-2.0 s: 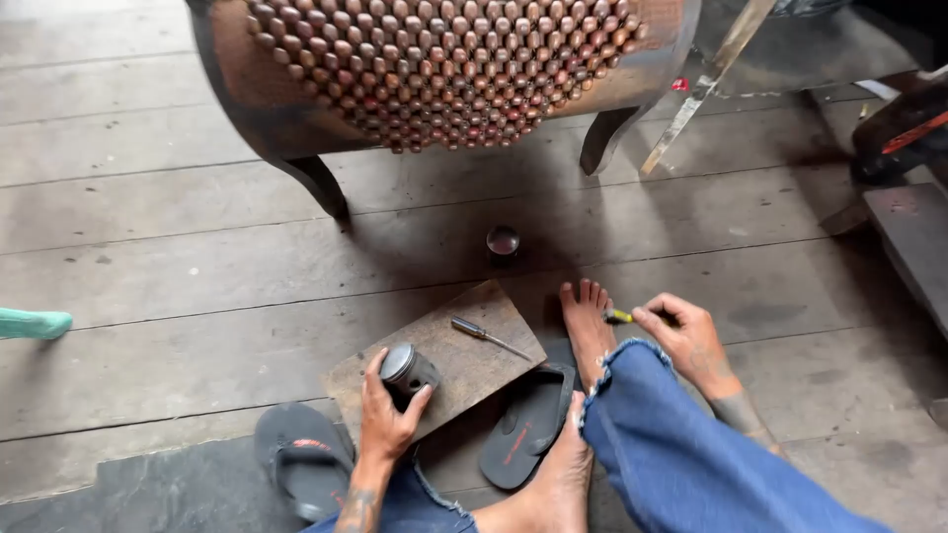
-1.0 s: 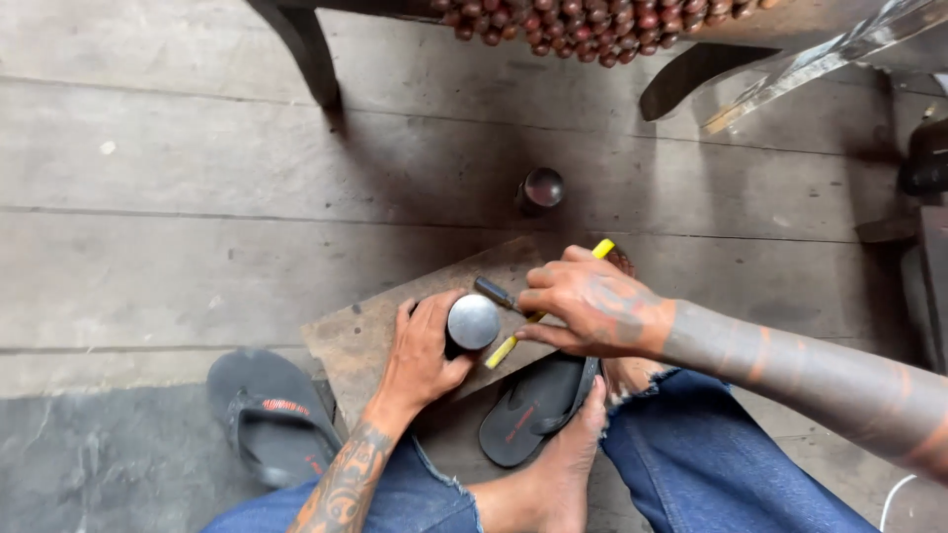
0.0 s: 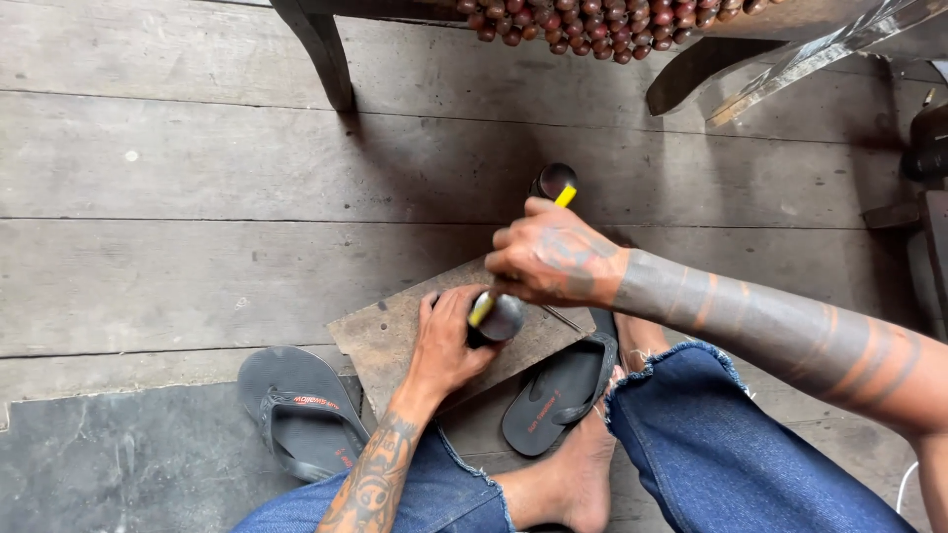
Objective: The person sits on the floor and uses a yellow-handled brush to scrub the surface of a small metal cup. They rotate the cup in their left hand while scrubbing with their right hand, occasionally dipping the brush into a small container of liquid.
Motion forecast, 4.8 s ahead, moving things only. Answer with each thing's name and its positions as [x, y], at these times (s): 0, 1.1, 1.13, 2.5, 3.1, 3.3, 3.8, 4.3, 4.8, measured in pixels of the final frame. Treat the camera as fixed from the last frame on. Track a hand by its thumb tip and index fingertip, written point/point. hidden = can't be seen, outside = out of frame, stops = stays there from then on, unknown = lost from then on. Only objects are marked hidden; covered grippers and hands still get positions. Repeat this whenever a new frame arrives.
yellow-handled brush: [523, 255] [548, 267] [549, 256] [532, 270] [531, 274] [545, 241] [566, 231] [532, 269] [523, 280]
right hand: [497, 293]/[518, 275] [519, 304]/[534, 288] [521, 297]/[537, 281] [513, 309]/[530, 293] [515, 315]/[528, 298] [521, 277]/[537, 265] [538, 254]/[558, 255] [513, 306]/[524, 290] [504, 316]/[518, 303]

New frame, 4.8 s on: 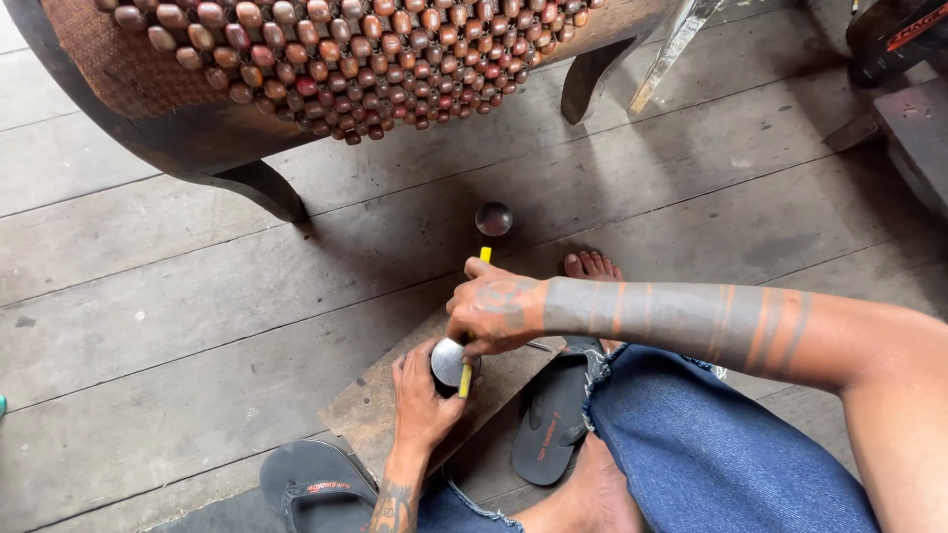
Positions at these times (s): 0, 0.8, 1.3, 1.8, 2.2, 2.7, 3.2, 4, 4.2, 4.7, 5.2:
yellow-handled brush: [476, 323] [467, 301] [465, 287] [467, 307] [461, 291] [461, 293] [476, 313] [485, 315] [489, 292] [484, 293] [489, 313]
left hand: [478, 377]/[444, 343] [476, 386]/[447, 342] [477, 387]/[447, 343] [480, 383]/[446, 342] [480, 387]/[447, 343] [483, 386]/[445, 343] [479, 390]/[447, 345] [472, 391]/[447, 346] [473, 387]/[447, 345] [474, 388]/[448, 345] [463, 395]/[447, 346]
right hand: [466, 361]/[478, 345] [456, 337]/[467, 319] [450, 327]/[462, 308] [457, 347]/[465, 326] [446, 330]/[456, 314] [446, 332]/[455, 317] [459, 351]/[470, 332] [470, 358]/[481, 339] [469, 333]/[481, 311] [464, 334]/[479, 311] [479, 352]/[483, 335]

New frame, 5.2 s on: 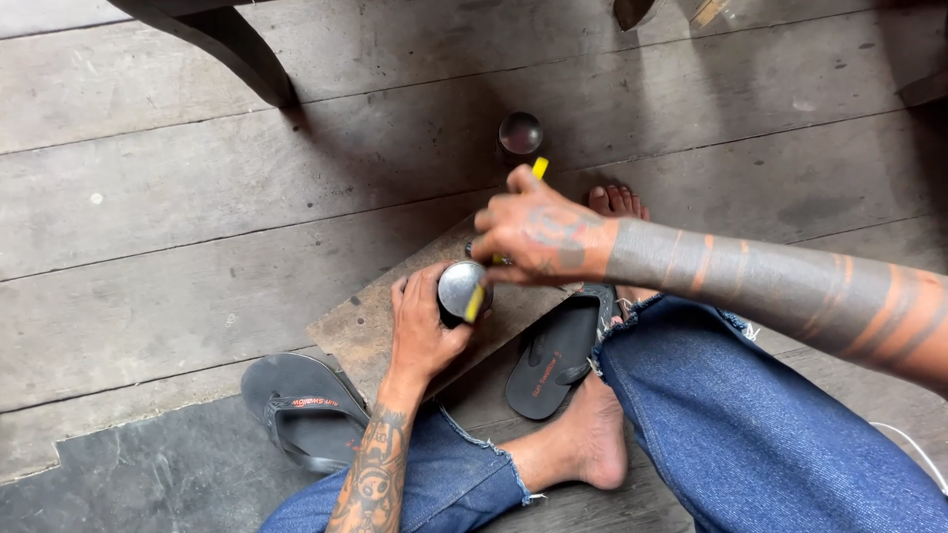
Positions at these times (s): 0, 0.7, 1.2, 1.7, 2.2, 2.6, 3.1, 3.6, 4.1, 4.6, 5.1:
yellow-handled brush: [505, 240] [512, 212] [508, 254] [524, 214] [505, 220] [496, 196] [476, 250] [471, 236] [489, 197] [500, 246] [512, 233]
right hand: [489, 281]/[495, 264] [490, 259]/[507, 238] [493, 303]/[512, 280] [507, 264]/[524, 239] [488, 265]/[502, 244] [471, 240]/[492, 224] [459, 296]/[472, 278] [452, 279]/[471, 265] [454, 239]/[490, 230] [484, 290]/[503, 274] [497, 282]/[512, 260]

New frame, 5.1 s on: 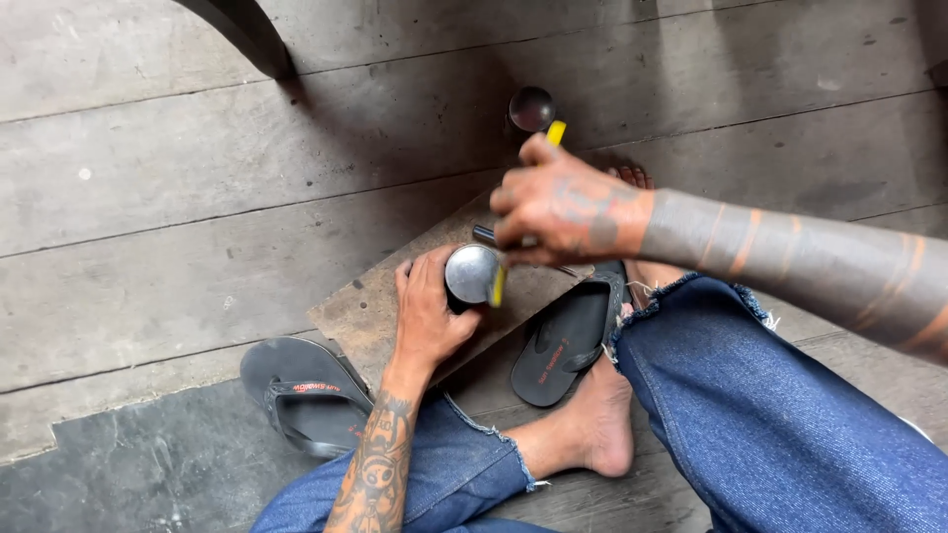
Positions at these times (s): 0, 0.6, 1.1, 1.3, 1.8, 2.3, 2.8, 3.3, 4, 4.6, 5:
yellow-handled brush: [526, 215] [527, 218] [537, 182] [527, 205] [524, 214] [536, 173] [530, 216] [523, 217] [497, 212] [492, 212] [517, 177]
left hand: [469, 310]/[459, 252] [476, 306]/[458, 253] [482, 303]/[460, 253] [482, 304]/[458, 253] [479, 304]/[458, 252] [488, 301]/[460, 253] [483, 302]/[457, 252] [480, 303]/[458, 253] [470, 306]/[458, 253] [469, 309]/[459, 252] [476, 306]/[459, 252]
right hand: [509, 265]/[525, 243] [508, 270]/[525, 247] [511, 231]/[531, 211] [507, 253]/[517, 233] [507, 266]/[519, 245] [512, 220]/[529, 201] [509, 264]/[520, 245] [504, 265]/[515, 246] [477, 261]/[489, 246] [473, 262]/[491, 243] [489, 225]/[512, 207]

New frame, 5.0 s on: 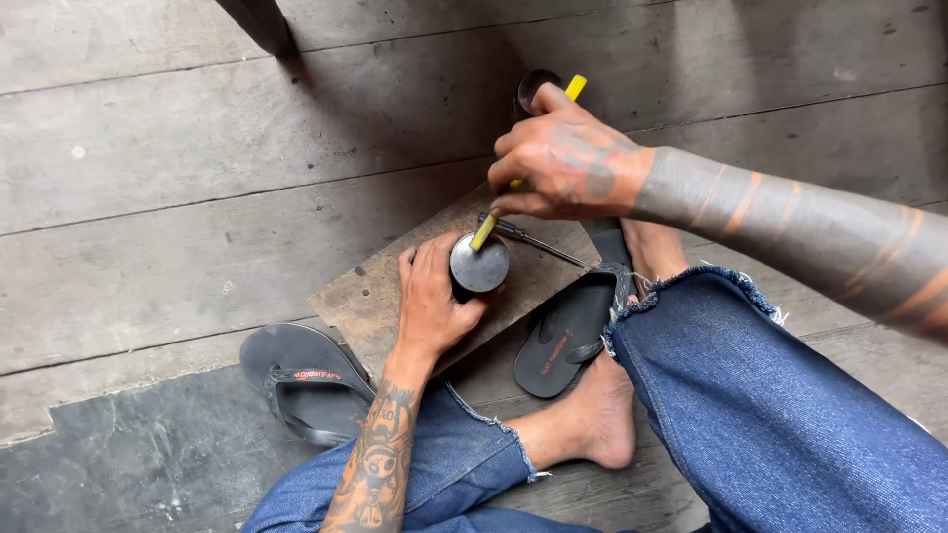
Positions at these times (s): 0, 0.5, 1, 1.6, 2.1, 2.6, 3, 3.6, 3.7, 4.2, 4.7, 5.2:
silver metal cup-like piston: [478, 265] [476, 266] [478, 266] [477, 266] [477, 266] [478, 264] [478, 265] [477, 263] [477, 262] [482, 278] [450, 342] [519, 427]
yellow-handled brush: [527, 163] [516, 213] [528, 163] [535, 174] [523, 219] [536, 170] [536, 202] [545, 208] [548, 195] [607, 110] [706, 139] [879, 51]
left hand: [481, 296]/[465, 240] [481, 288]/[464, 242] [482, 294]/[465, 240] [484, 294]/[466, 240] [481, 293]/[464, 239] [485, 293]/[466, 239] [481, 293]/[465, 238] [485, 290]/[463, 239] [488, 289]/[462, 238] [485, 293]/[467, 243] [508, 358]/[441, 291] [549, 449]/[523, 386]
right hand: [497, 213]/[521, 195] [488, 258]/[512, 247] [498, 214]/[517, 193] [505, 221]/[527, 203] [495, 274]/[518, 254] [502, 225]/[532, 205] [509, 252]/[530, 233] [519, 256]/[535, 237] [521, 244]/[539, 224] [556, 149]/[576, 135] [695, 140]/[702, 141] [897, 65]/[885, 46]

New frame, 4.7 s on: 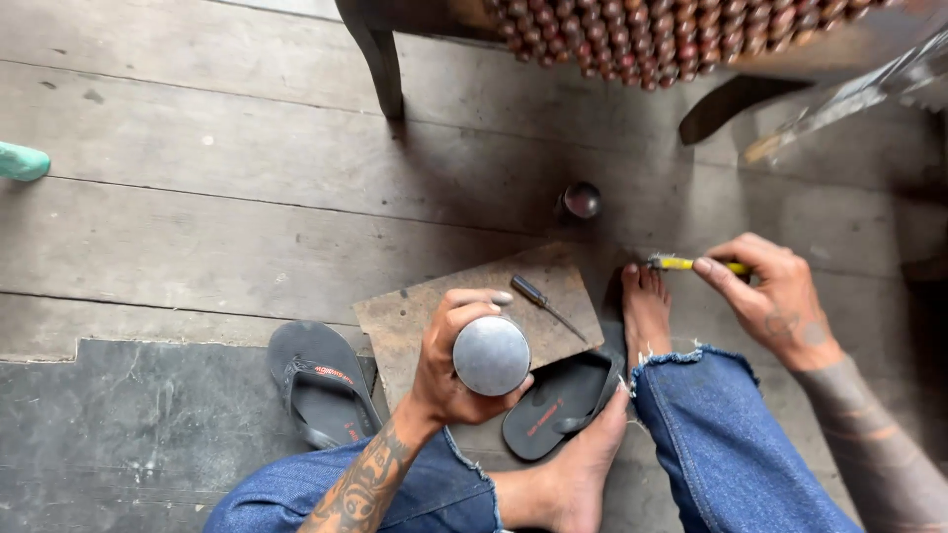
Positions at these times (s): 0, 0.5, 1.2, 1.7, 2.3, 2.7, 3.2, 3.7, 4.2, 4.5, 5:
silver metal cup-like piston: [490, 357] [535, 432] outside outside outside [610, 438] [579, 402] [587, 411] [588, 403] [587, 402] [593, 410]
yellow-handled brush: [708, 266] [831, 232] outside hidden outside [762, 286] [704, 368] [719, 358] [736, 335] [727, 362] [755, 322]
left hand: [531, 383]/[496, 314] [551, 463]/[551, 392] outside outside outside [636, 510]/[644, 393] [592, 449]/[589, 364] [594, 449]/[608, 369] stops
right hand: [700, 265]/[705, 267] [842, 244]/[835, 230] unknown

